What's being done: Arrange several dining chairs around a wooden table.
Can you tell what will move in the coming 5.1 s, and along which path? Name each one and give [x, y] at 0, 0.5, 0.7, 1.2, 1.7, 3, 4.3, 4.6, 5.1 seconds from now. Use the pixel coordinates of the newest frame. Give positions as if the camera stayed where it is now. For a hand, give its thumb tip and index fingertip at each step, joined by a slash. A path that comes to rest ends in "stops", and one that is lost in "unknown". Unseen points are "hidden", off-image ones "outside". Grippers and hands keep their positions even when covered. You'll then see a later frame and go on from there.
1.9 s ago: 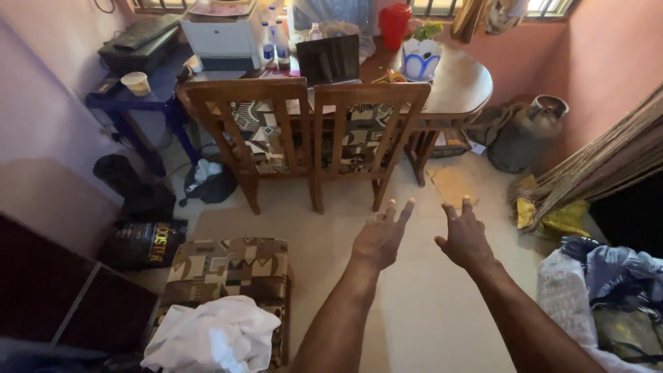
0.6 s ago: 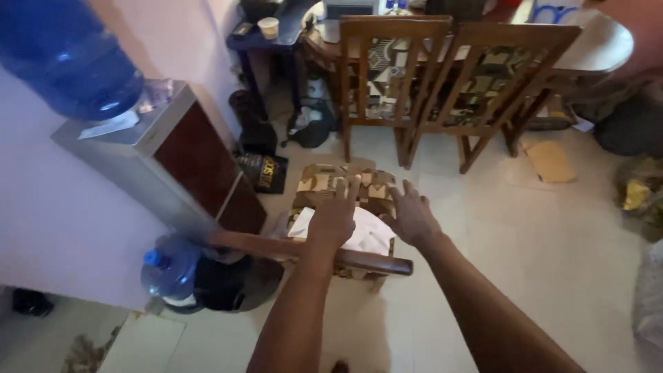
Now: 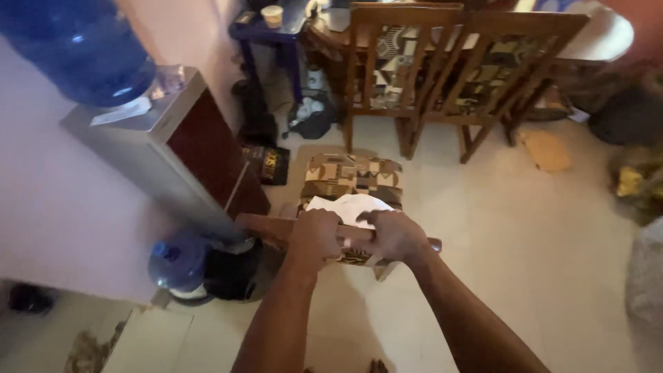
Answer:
wooden dining chair with patterned seat: [349, 207] [347, 208] [349, 208] [347, 206] [366, 211] [492, 279] [565, 240] [576, 227] [586, 225]
left hand: [334, 251]/[333, 234] [326, 234]/[329, 226] [329, 232]/[333, 221] [326, 226]/[332, 220] [394, 250]/[401, 240] [567, 361]/[570, 356] outside outside outside
right hand: [350, 244]/[363, 219] [353, 243]/[359, 225] [355, 239]/[366, 226] [360, 238]/[360, 220] [440, 246]/[426, 237] outside outside outside outside

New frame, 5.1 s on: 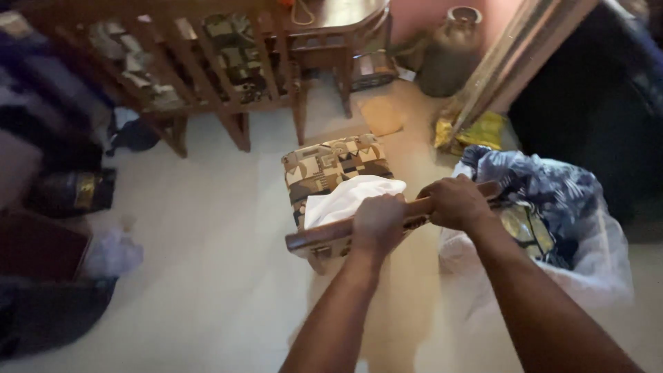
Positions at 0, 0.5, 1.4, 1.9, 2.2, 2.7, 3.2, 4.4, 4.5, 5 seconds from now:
wooden dining chair with patterned seat: [344, 194] [370, 220] [388, 242] [409, 229] [430, 230] [442, 247] [421, 268] [394, 188] stops
left hand: [397, 219]/[397, 214] [403, 249]/[404, 230] [407, 277]/[392, 253] [439, 255]/[428, 235] [476, 255]/[449, 235] [487, 279]/[466, 256] [383, 295]/[382, 268] [133, 283]/[124, 255] [127, 259]/[122, 234] [107, 151]/[97, 116]
right hand: [434, 216]/[420, 204] [437, 243]/[434, 233] [427, 279]/[423, 254] [462, 261]/[461, 246] [483, 260]/[473, 236] [501, 277]/[494, 255] [460, 275]/[458, 255] [233, 220]/[230, 202] [223, 198]/[218, 181] [193, 134]/[188, 121]

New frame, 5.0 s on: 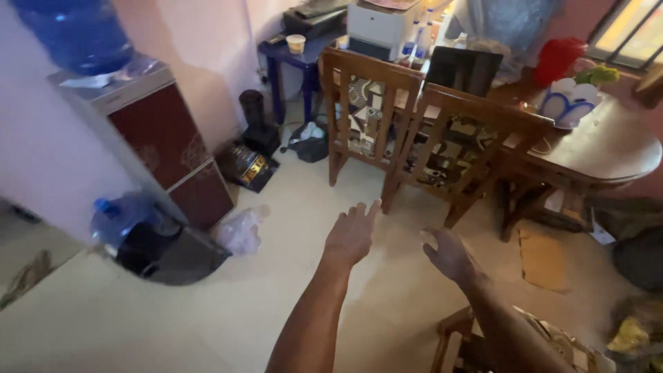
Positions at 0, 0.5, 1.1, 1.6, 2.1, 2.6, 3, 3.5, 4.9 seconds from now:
wooden dining chair with patterned seat: [365, 117] [365, 117] [365, 117] [365, 117] [376, 129] stops
left hand: [363, 231]/[374, 200] [357, 166]/[374, 140] [347, 108]/[358, 86] [367, 70]/[374, 46] [374, 74]/[374, 76] [371, 70]/[370, 69] [371, 71]/[370, 69] [370, 61]/[375, 56] [367, 70]/[367, 67]
right hand: [425, 245]/[425, 229] [397, 174]/[397, 161] [378, 100]/[379, 90] [383, 68]/[390, 50] [380, 72]/[376, 60] [375, 60]/[372, 56] [377, 67]/[371, 66] [375, 63]/[374, 57] [372, 66]/[375, 60]

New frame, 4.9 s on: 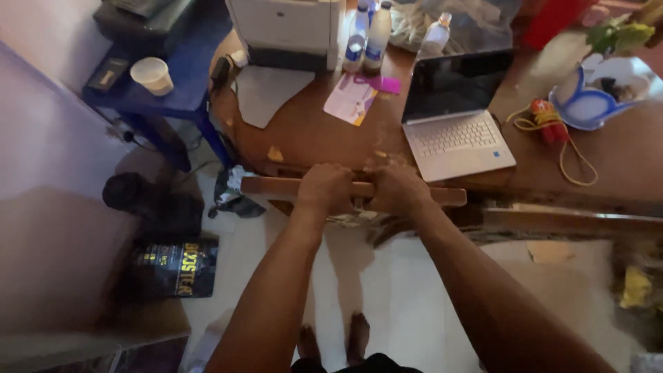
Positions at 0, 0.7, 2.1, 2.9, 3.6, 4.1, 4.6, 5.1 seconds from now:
wooden dining chair with patterned seat: [352, 202] [343, 230] [317, 272] outside outside outside outside outside
left hand: [348, 202]/[345, 190] [324, 239]/[334, 228] outside/[287, 365] outside outside outside outside outside
right hand: [361, 203]/[359, 179] [356, 249]/[347, 235] outside outside outside outside outside outside

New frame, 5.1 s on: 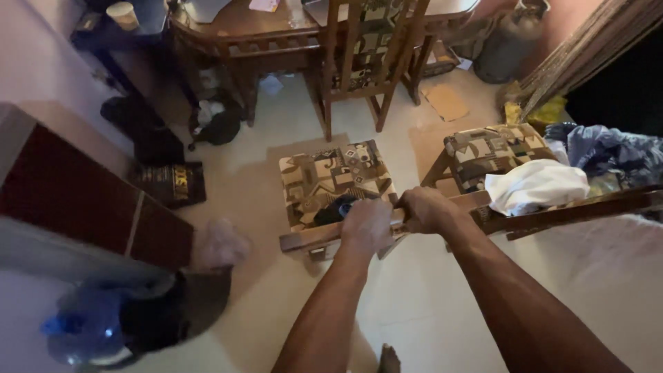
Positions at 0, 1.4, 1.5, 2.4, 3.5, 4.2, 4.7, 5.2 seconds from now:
wooden dining chair with patterned seat: [340, 202] [392, 206] [399, 204] [389, 203] stops
left hand: [388, 239]/[381, 222] [475, 250]/[465, 236] [494, 240]/[485, 226] [457, 166]/[454, 146] [400, 159]/[390, 136] [379, 138]/[369, 126] [387, 143]/[373, 124] [395, 149]/[389, 125]
right hand: [402, 228]/[407, 217] [493, 249]/[479, 224] [505, 242]/[497, 215] [473, 194]/[465, 179] [413, 153]/[410, 130] [389, 140]/[382, 125] [390, 149]/[383, 125] [397, 146]/[394, 132]

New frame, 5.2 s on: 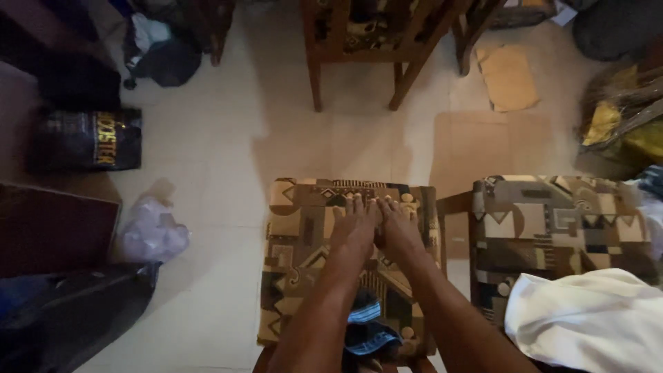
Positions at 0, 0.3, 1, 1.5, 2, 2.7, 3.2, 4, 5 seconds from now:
left hand: [367, 252]/[370, 200] [386, 264]/[388, 219] [525, 349]/[543, 312] outside outside outside outside [595, 206]/[597, 165] [598, 218]/[592, 183]
right hand: [376, 235]/[379, 205] [390, 269]/[406, 231] [500, 362]/[541, 305] outside outside outside outside [593, 200]/[590, 168] [589, 202]/[582, 186]

